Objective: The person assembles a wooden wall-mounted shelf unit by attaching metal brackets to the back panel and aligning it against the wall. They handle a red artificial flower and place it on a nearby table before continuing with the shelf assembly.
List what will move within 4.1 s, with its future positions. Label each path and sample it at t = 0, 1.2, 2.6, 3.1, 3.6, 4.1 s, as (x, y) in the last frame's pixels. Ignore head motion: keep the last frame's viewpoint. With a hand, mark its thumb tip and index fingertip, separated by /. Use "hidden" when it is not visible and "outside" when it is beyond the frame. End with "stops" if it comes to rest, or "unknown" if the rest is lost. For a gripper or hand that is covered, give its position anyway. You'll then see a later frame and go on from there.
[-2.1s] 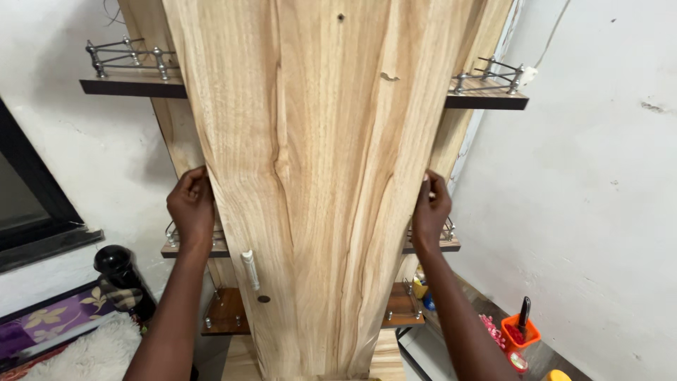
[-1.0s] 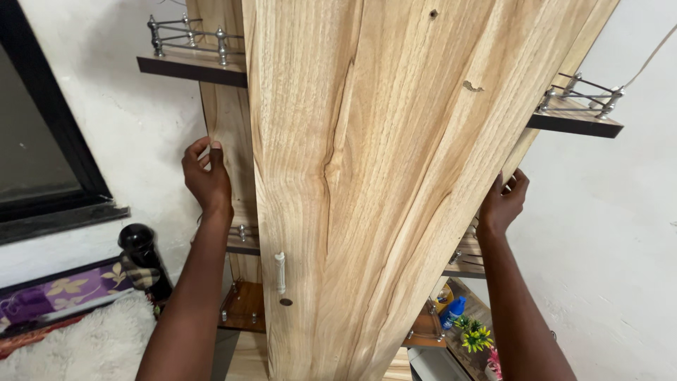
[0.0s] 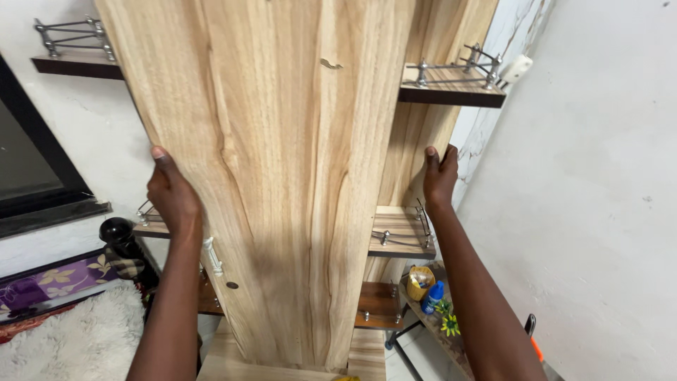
tall wooden shelf unit: (301, 180) (310, 184) (309, 178) (297, 180) (294, 185) (294, 192)
left hand: (158, 147)/(186, 167) (143, 163)/(175, 193) (157, 168)/(179, 180) (146, 172)/(176, 197) (136, 176)/(168, 207) (136, 178)/(165, 185)
right hand: (428, 143)/(435, 153) (451, 151)/(443, 159) (436, 140)/(424, 150) (425, 143)/(416, 150) (425, 145)/(418, 158) (431, 161)/(425, 175)

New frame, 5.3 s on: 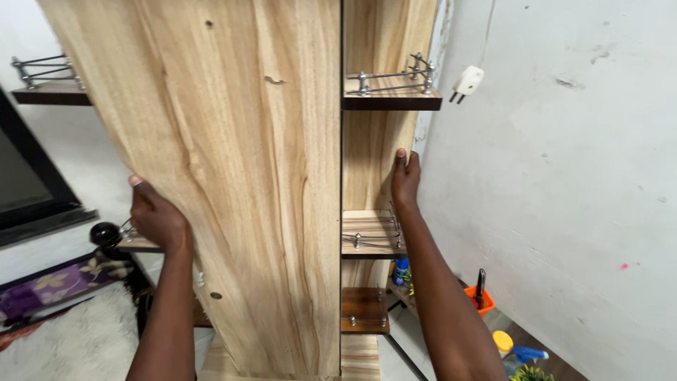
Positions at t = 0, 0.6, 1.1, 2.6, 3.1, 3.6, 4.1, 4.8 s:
tall wooden shelf unit: (280, 185) (277, 176) (289, 180) (280, 166) (273, 165) (259, 167) (256, 171) (244, 187)
left hand: (132, 178)/(150, 178) (100, 204)/(137, 192) (87, 209)/(147, 192) (135, 169)/(172, 199) (132, 171)/(163, 199) (119, 175)/(144, 194) (113, 172)/(135, 187) (104, 183)/(128, 188)
right hand: (401, 150)/(398, 159) (393, 134)/(391, 148) (403, 132)/(401, 146) (406, 134)/(395, 147) (401, 131)/(391, 142) (388, 132)/(380, 143) (392, 142)/(386, 155) (393, 160)/(390, 174)

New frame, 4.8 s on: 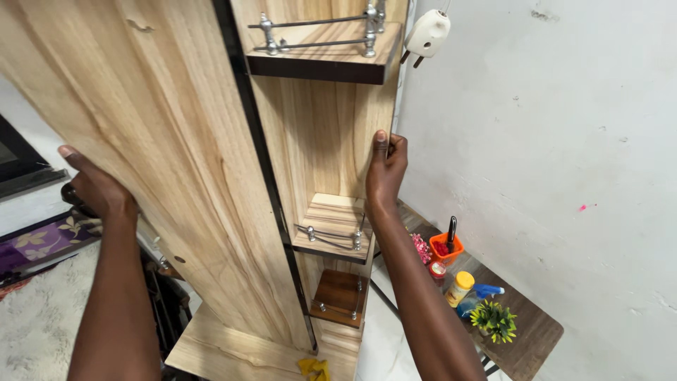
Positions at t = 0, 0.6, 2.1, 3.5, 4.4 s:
tall wooden shelf unit: (217, 157) (247, 182) (386, 245) (458, 284) (455, 279)
left hand: (60, 151)/(93, 153) (106, 166)/(151, 177) (243, 194)/(274, 207) (320, 172)/(351, 191) (314, 168)/(339, 197)
right hand: (379, 130)/(377, 143) (413, 166)/(412, 177) (620, 290)/(593, 297) outside outside

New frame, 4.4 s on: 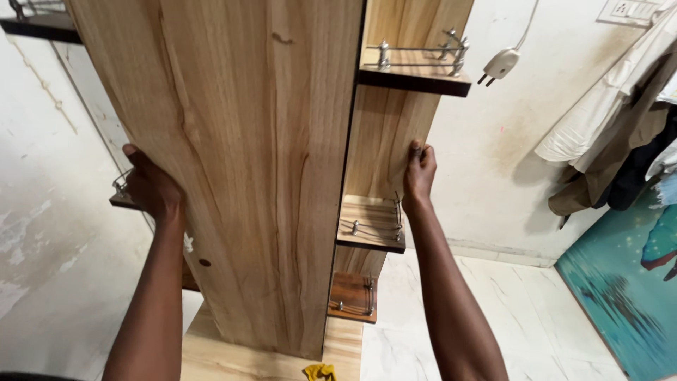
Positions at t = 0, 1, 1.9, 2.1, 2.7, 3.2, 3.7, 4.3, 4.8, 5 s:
tall wooden shelf unit: (280, 161) (271, 163) (249, 163) (211, 171) (207, 174) (222, 170) (228, 168) (232, 168) (234, 172) (240, 180)
left hand: (128, 147)/(166, 172) (113, 141)/(149, 159) (95, 139)/(125, 160) (43, 147)/(77, 173) (46, 149)/(79, 170) (77, 139)/(101, 159) (90, 129)/(113, 148) (104, 121)/(122, 142) (107, 129)/(127, 147) (118, 138)/(132, 136)
right hand: (416, 139)/(412, 157) (412, 146)/(408, 164) (384, 160)/(384, 162) (357, 164)/(357, 166) (359, 173)/(359, 171) (364, 180)/(374, 178) (367, 173)/(385, 169) (362, 179)/(365, 190) (364, 181)/(365, 185) (365, 187)/(366, 191)

